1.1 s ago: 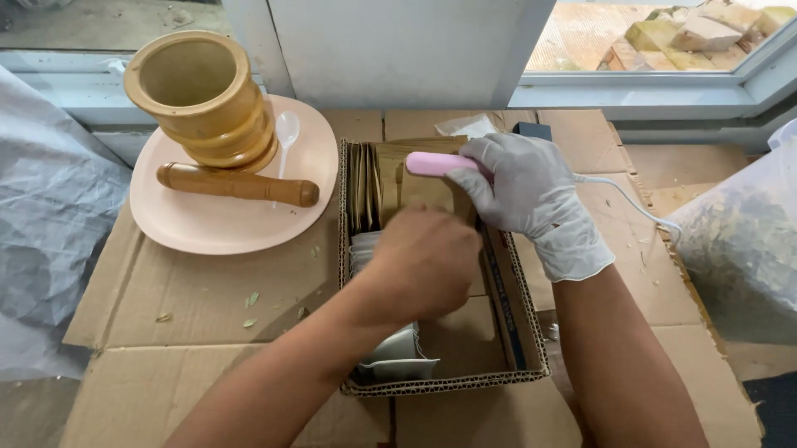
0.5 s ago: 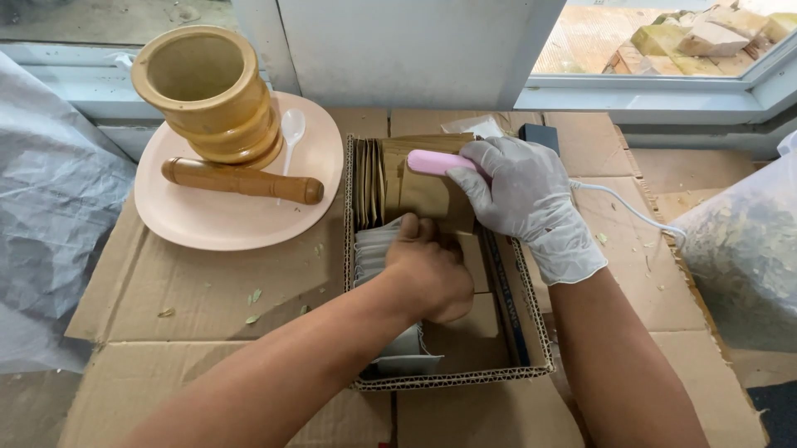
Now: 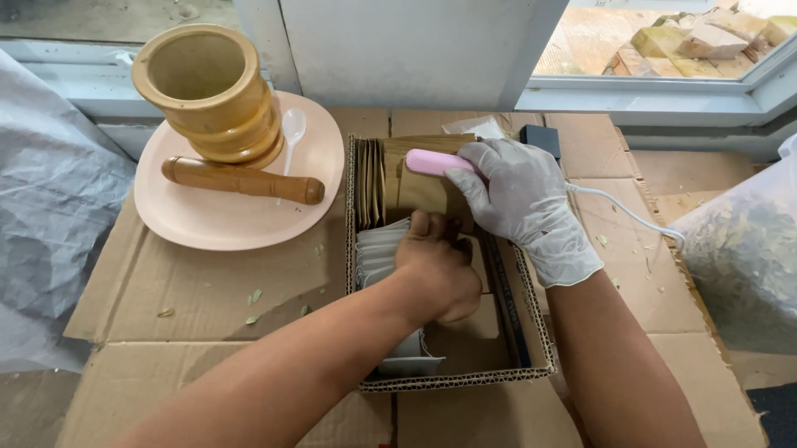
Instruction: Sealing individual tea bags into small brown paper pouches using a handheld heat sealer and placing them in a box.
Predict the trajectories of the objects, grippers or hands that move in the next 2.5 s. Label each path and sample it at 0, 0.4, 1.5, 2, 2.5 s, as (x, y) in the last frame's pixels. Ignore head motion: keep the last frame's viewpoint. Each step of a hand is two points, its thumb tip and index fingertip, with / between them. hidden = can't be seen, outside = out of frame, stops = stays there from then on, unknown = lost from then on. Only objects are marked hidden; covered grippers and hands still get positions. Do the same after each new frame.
left hand: (452, 276)/(447, 266) (461, 278)/(455, 267) (420, 194)/(408, 182) (420, 196)/(401, 194) (417, 197)/(402, 206)

